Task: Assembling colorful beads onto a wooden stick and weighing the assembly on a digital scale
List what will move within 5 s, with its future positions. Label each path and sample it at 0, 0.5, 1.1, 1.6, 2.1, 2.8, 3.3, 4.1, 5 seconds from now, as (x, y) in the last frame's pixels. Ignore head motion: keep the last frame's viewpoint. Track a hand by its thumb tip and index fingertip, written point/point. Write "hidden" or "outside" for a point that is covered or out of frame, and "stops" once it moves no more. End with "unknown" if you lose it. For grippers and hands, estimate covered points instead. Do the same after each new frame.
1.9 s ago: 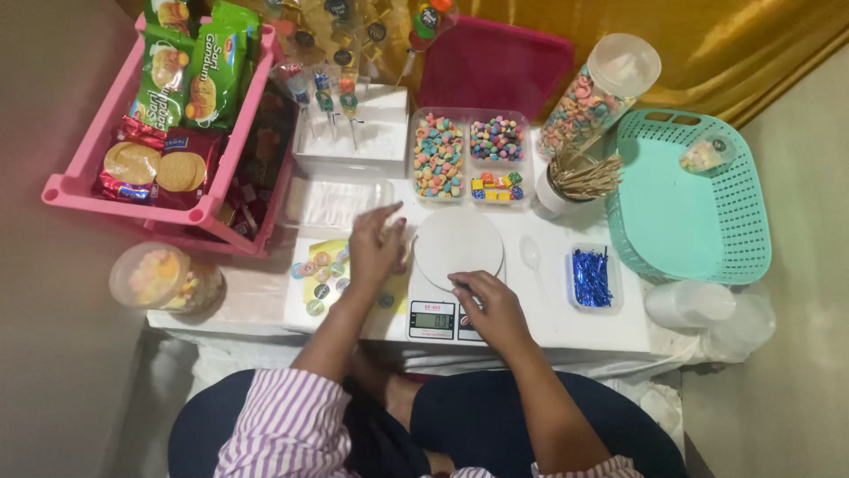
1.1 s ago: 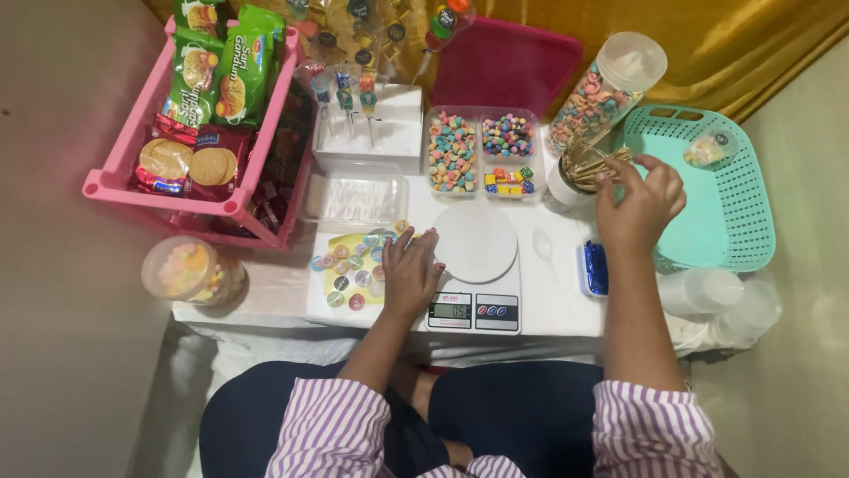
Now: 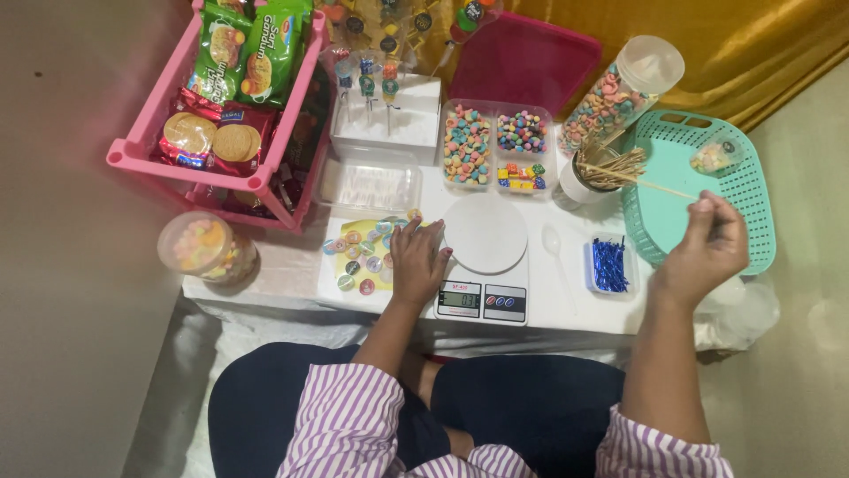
wooden skewer stick: (659, 187) (500, 241) (493, 243) (494, 243) (499, 245) (494, 242) (499, 245) stops
yellow cube bead: hidden hidden hidden hidden hidden (483, 199) (463, 223) (459, 226) (461, 230)
left hand: (448, 248)/(442, 225) (456, 250)/(446, 226) (463, 262)/(453, 231) (478, 203)/(478, 195) (509, 167)/(501, 162) (487, 207)/(479, 199) (456, 223)/(461, 213) (453, 234)/(457, 219) (458, 239)/(458, 225)
right hand: (706, 202)/(707, 196) (544, 248)/(542, 242) (540, 250)/(538, 241) (533, 246)/(546, 237) (530, 250)/(544, 233) (533, 250)/(535, 239) (536, 254)/(531, 242) stops

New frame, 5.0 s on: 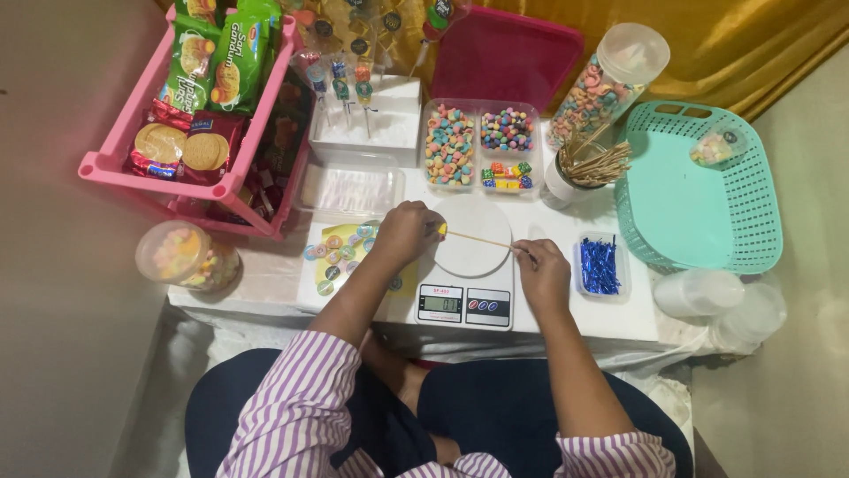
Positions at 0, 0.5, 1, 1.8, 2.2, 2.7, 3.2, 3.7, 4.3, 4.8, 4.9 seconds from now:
yellow cube bead: (443, 230) (449, 239) (452, 243) (455, 245) (455, 242) (454, 242) (454, 243) (453, 243) (457, 244) (467, 242) (465, 240)
blue cube bead: hidden hidden hidden hidden hidden hidden hidden (489, 173) (430, 235) stops
left hand: (440, 239)/(439, 224) (449, 247)/(448, 232) (452, 251)/(452, 236) (454, 254)/(454, 238) (461, 247)/(454, 215) (488, 183)/(490, 177) (493, 171)/(486, 167) (487, 173)/(489, 171) (430, 232)/(434, 225) (432, 245)/(437, 227) (432, 246)/(438, 228)

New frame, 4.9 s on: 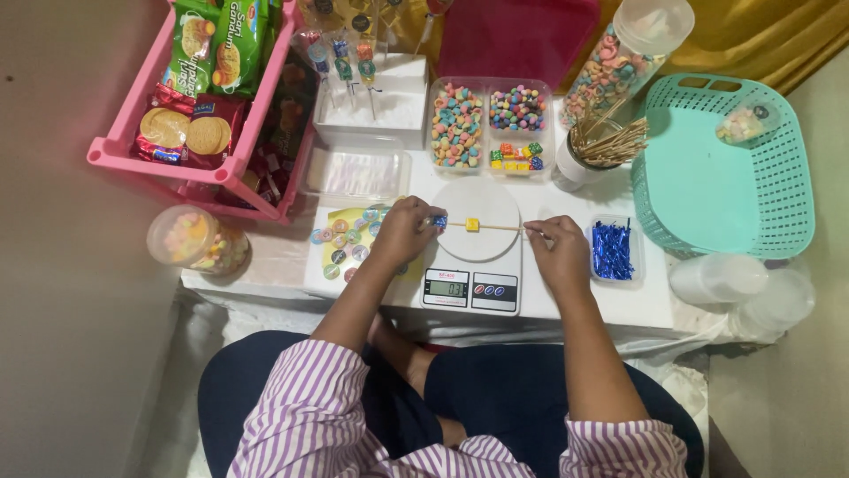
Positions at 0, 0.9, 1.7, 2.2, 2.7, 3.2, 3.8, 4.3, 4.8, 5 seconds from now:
green cube bead: hidden hidden hidden hidden hidden hidden hidden hidden (503, 138) (464, 186)
left hand: (438, 230)/(444, 212) (444, 229)/(448, 212) (448, 232)/(452, 218) (449, 233)/(453, 218) (469, 200)/(469, 185) (494, 169)/(496, 162) (494, 155)/(488, 154) (540, 153)/(521, 149) (519, 143)/(510, 136) (460, 190)/(464, 182)

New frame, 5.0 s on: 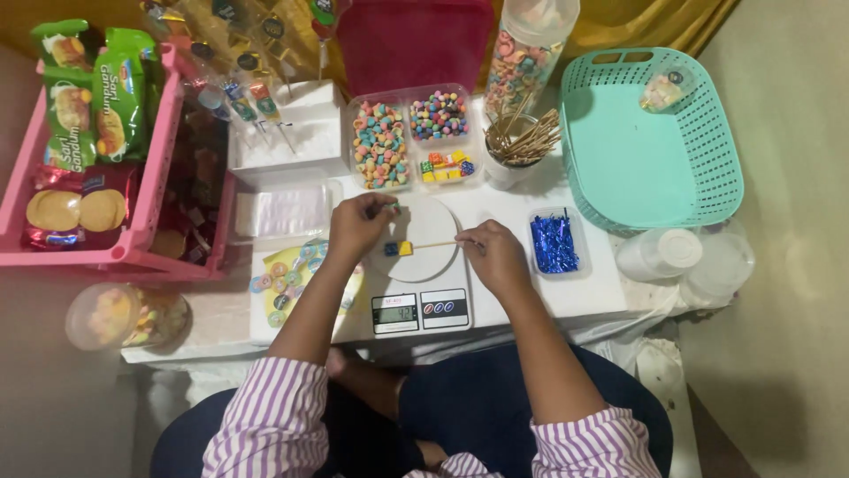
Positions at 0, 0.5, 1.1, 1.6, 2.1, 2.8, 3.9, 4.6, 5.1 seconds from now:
wooden skewer stick: (427, 246) (442, 241) (444, 239) (441, 239) (439, 241) (439, 240) (447, 238) (436, 240) (447, 240)
yellow cube bead: (405, 248) (425, 244) (426, 238) (423, 240) (423, 240) (424, 240) (434, 238) (421, 241) (434, 241)
blue cube bead: (391, 248) (412, 245) (413, 239) (410, 240) (409, 241) (411, 242) (420, 240) (408, 243) (421, 243)
green cube bead: (394, 208) (398, 241) stops
left hand: (391, 213)/(394, 204) (385, 245)/(386, 225) (391, 254)/(396, 236) (394, 252)/(397, 235) (395, 255)/(400, 238) (398, 253)/(394, 236) (394, 255)/(389, 241) (396, 254)/(391, 237) (396, 254)/(399, 235)
right hand: (465, 243)/(460, 237) (484, 240)/(480, 235) (485, 239)/(480, 233) (482, 238)/(475, 234) (476, 240)/(469, 236) (475, 239)/(467, 235) (486, 233)/(478, 229) (473, 238)/(468, 233) (483, 236)/(477, 231)

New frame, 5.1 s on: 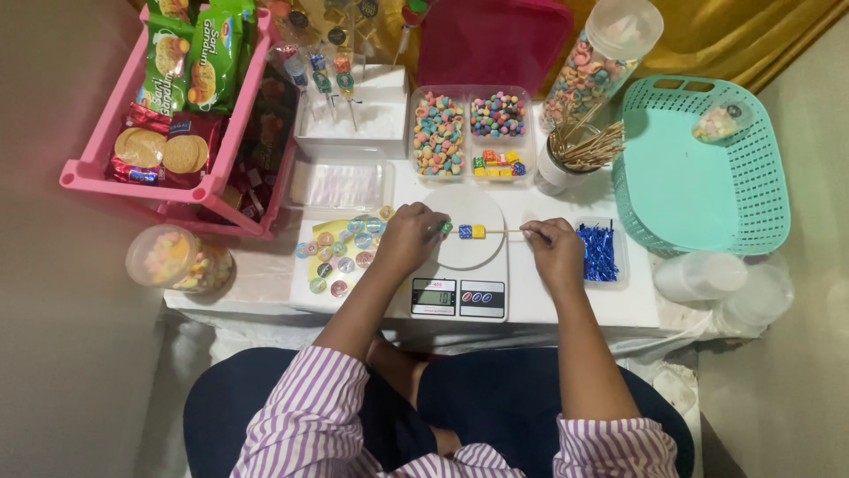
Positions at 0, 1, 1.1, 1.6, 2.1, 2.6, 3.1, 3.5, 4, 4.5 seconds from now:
left hand: (442, 237)/(448, 219) (439, 238)/(439, 222) (439, 237)/(439, 222) (440, 237)/(440, 222) (440, 238)/(440, 222) (445, 244)/(442, 216) (435, 251)/(433, 223) (416, 248)/(408, 216) (425, 268)/(413, 221) (423, 270)/(413, 224)
right hand: (528, 233)/(523, 227) (530, 232)/(527, 227) (531, 230)/(527, 224) (527, 232)/(524, 227) (517, 233)/(514, 228) (517, 234)/(513, 227) (515, 239)/(515, 220) (491, 253)/(508, 221) (465, 288)/(494, 224) (464, 298)/(483, 232)

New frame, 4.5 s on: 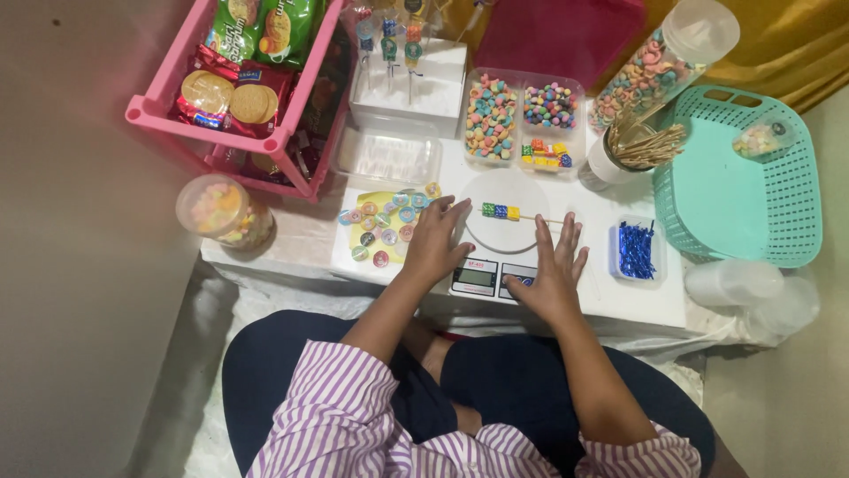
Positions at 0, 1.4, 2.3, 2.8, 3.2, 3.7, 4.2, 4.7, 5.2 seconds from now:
small clear plastic bag: hidden hidden (426, 183) (503, 223) (502, 232) (510, 241) (506, 234) (510, 229) (510, 225)
left hand: (470, 248)/(467, 202) (411, 154)/(406, 149) (421, 156)/(432, 131) (488, 204)/(492, 188) (490, 209)/(493, 192) (510, 261)/(527, 203) (474, 221)/(464, 189) (441, 174)/(437, 167) (378, 144)/(345, 110)
right hand: (508, 280)/(538, 216) (546, 236)/(548, 221) (542, 236)/(544, 220) (537, 235)/(537, 205) (524, 248)/(517, 219) (526, 241)/(528, 230) (543, 233)/(542, 227) stops

